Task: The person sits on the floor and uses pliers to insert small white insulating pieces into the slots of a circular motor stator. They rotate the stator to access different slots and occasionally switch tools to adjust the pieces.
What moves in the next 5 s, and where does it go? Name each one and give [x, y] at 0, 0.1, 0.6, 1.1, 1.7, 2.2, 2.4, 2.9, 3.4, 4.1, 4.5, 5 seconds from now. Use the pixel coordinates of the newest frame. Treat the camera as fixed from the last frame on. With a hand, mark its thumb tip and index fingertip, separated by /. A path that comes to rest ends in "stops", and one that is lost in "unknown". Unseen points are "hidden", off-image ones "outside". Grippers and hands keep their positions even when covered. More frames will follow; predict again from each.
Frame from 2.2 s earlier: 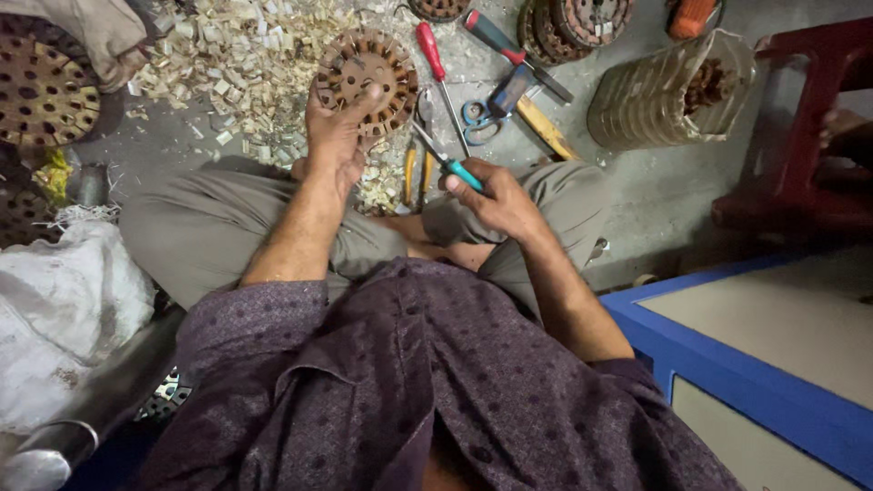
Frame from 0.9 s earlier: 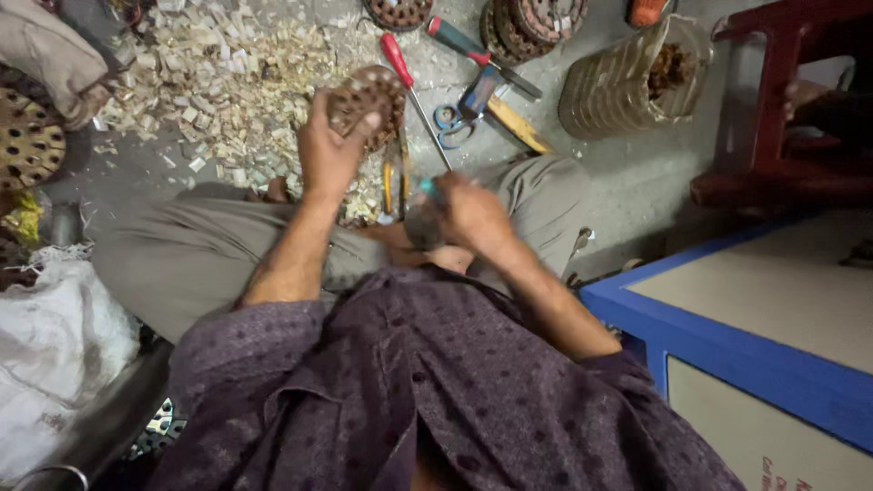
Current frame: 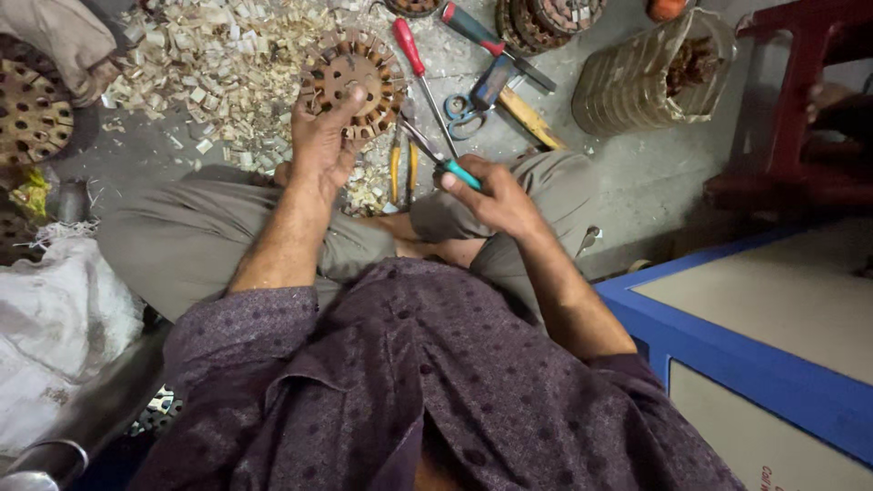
round slotted motor stator: [352, 87] [355, 85] [366, 93] [390, 104] [357, 80] [356, 91] [356, 91] [363, 97] [365, 97] [346, 85] [364, 123] [355, 117]
teal-handled needle-nose pliers: [442, 160] [441, 156] [431, 176] [414, 179] [640, 114] [437, 161] [429, 161] [427, 162] [453, 165] [505, 123] [453, 131] [453, 131]
yellow-handled pliers: [402, 160] [402, 160] [402, 160] [402, 160] [402, 160] [402, 160] [402, 160] [402, 160] [402, 160] [402, 160] [402, 160] [401, 140]
left hand: [361, 95]/[333, 75] [362, 95]/[324, 75] [370, 101]/[354, 71] [396, 125]/[380, 96] [359, 93]/[341, 80] [365, 99]/[341, 74] [371, 101]/[352, 72] [365, 98]/[351, 66] [375, 104]/[348, 81] [367, 104]/[338, 67] [360, 93]/[364, 68] [357, 131]/[351, 107]
right hand: [446, 180]/[451, 184] [442, 177]/[450, 180] [450, 177]/[444, 205] [418, 196]/[430, 190] [646, 111]/[623, 111] [441, 182]/[447, 183] [434, 182]/[442, 187] [429, 169]/[420, 184] [454, 190]/[466, 173] [501, 135]/[506, 134] [384, 189]/[407, 161] [403, 162]/[406, 163]

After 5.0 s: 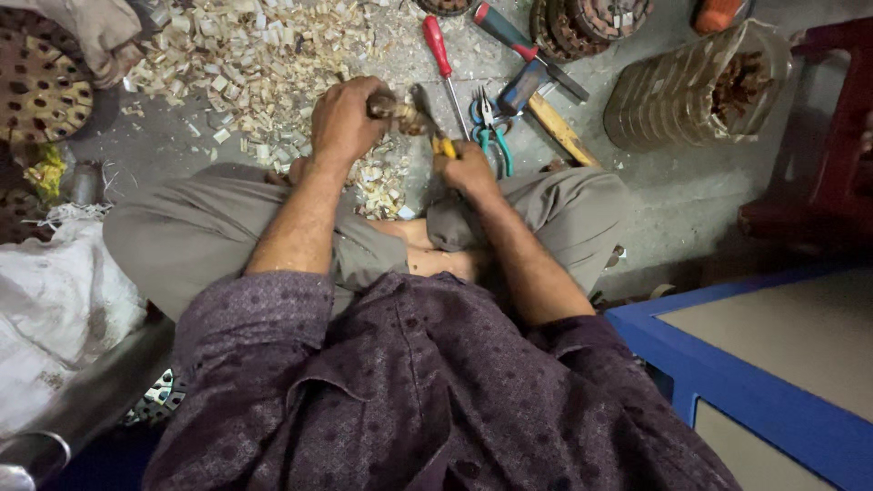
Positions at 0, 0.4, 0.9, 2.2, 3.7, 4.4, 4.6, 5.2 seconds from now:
round slotted motor stator: [390, 110] [362, 76] [372, 81] [368, 83] [359, 76] stops
yellow-handled pliers: [438, 136] [421, 139] [407, 138] [396, 135] [397, 131] [396, 129] [393, 123] [399, 126]
left hand: [391, 125]/[387, 101] [368, 94]/[353, 65] [367, 97]/[366, 61] [362, 102]/[366, 67] [363, 95]/[351, 60] stops
right hand: [433, 158]/[434, 160] [422, 161]/[414, 157] [412, 163]/[412, 151] [388, 163]/[405, 147] [404, 150]/[421, 155] [386, 138]/[412, 138] [384, 130]/[415, 133] [421, 157]/[404, 138]

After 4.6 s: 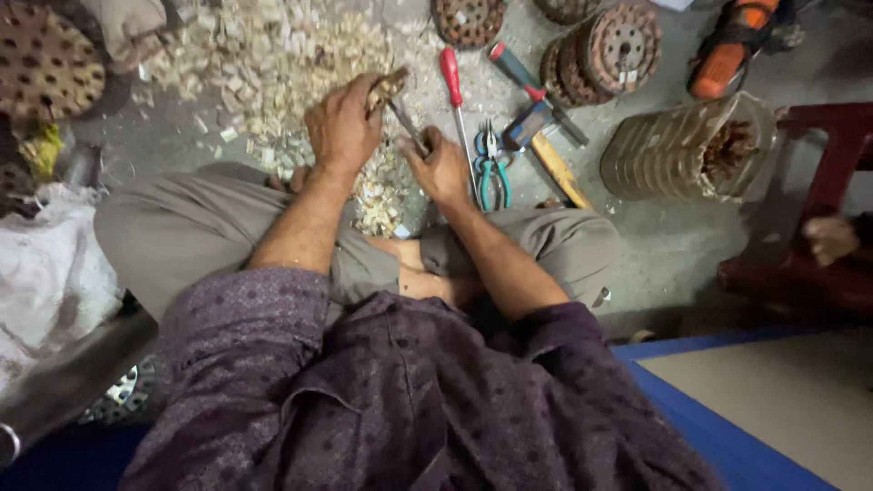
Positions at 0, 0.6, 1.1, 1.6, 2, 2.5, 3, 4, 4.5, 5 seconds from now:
right hand: [399, 144]/[428, 150] [432, 174]/[417, 154] [421, 164]/[428, 146] [405, 170]/[423, 140] [399, 160]/[420, 158] [419, 165]/[418, 155] [412, 163]/[419, 151] [422, 161]/[421, 153] [416, 152]/[431, 150] [402, 150]/[428, 154]

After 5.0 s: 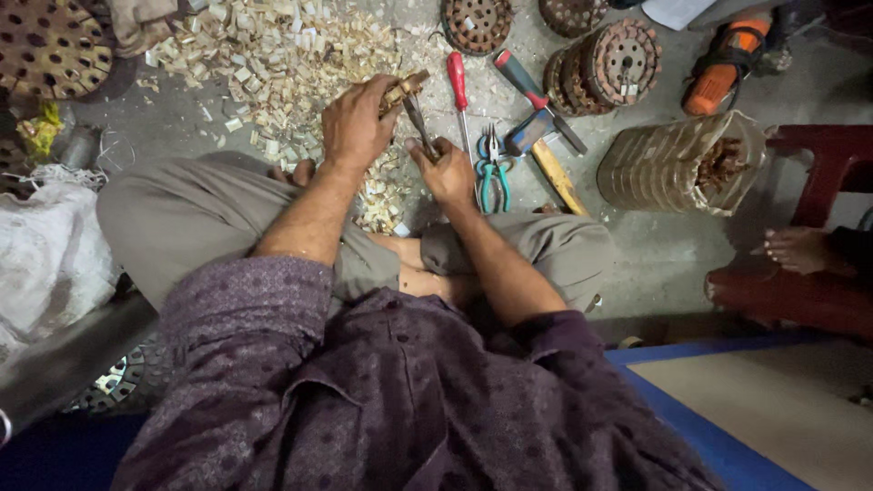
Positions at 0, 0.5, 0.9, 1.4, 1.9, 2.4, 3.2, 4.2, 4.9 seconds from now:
right hand: [408, 149]/[432, 155] [426, 166]/[427, 171] [422, 164]/[431, 163] [402, 159]/[424, 166] [410, 157]/[436, 169] [422, 167]/[420, 155] [402, 153]/[428, 156] [421, 149]/[445, 145] [420, 151]/[444, 167]

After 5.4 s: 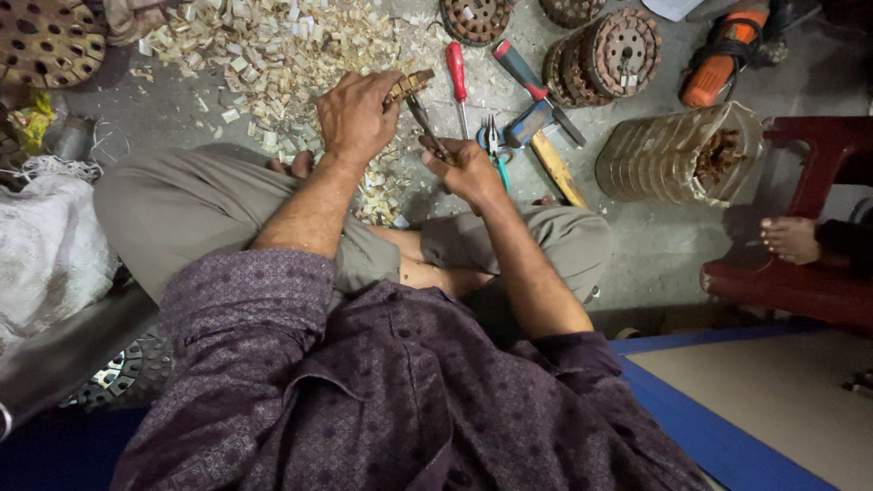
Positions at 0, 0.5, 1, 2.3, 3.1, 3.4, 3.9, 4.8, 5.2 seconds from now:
right hand: [425, 160]/[424, 144] [404, 155]/[428, 164] [418, 149]/[445, 162] [407, 142]/[431, 157] [424, 167]/[433, 172] [418, 147]/[442, 131] [410, 145]/[437, 152] [426, 158]/[430, 149] [425, 158]/[431, 147]

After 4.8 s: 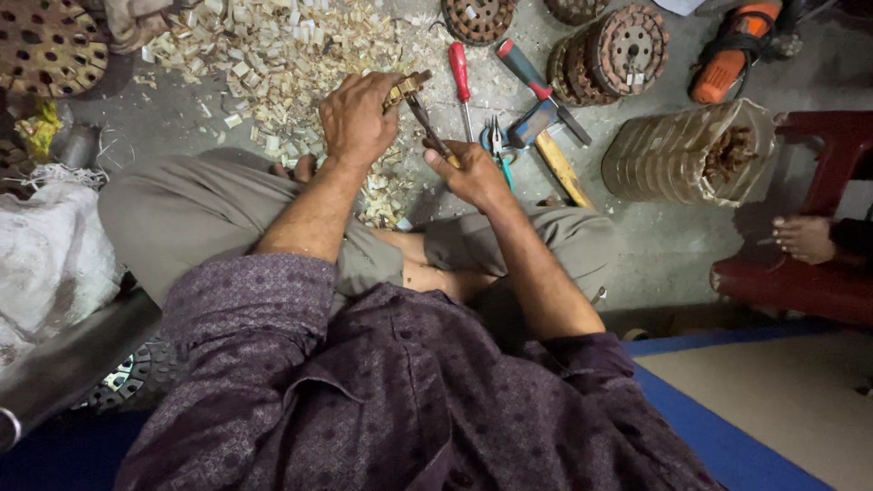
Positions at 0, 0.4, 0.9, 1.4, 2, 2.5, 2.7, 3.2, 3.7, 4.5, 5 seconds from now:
round slotted motor stator: [402, 90] [406, 89] [406, 87] [397, 87] [404, 92] [402, 84] [402, 88] [403, 86] [403, 85] [399, 80] [395, 68]
yellow-handled pliers: [432, 138] [433, 137] [427, 133] [432, 135] [428, 138] [431, 132] [434, 135] [432, 137] [429, 135] [421, 135] [431, 179]
left hand: [393, 108]/[396, 72] [397, 109]/[399, 73] [397, 104]/[400, 74] [397, 103]/[393, 73] [395, 110]/[397, 79] [395, 101]/[392, 75] [394, 101]/[395, 72] [394, 107]/[395, 74] [393, 105]/[394, 73] [393, 98]/[389, 68] [390, 63]/[351, 60]
right hand: [428, 157]/[433, 148] [426, 158]/[433, 147] [411, 147]/[438, 146] [426, 163]/[421, 151] [418, 148]/[445, 144] [412, 145]/[443, 148] [420, 149]/[453, 149] [426, 157]/[429, 165] [418, 146]/[441, 127] [414, 156]/[433, 167] [489, 164]/[512, 159]

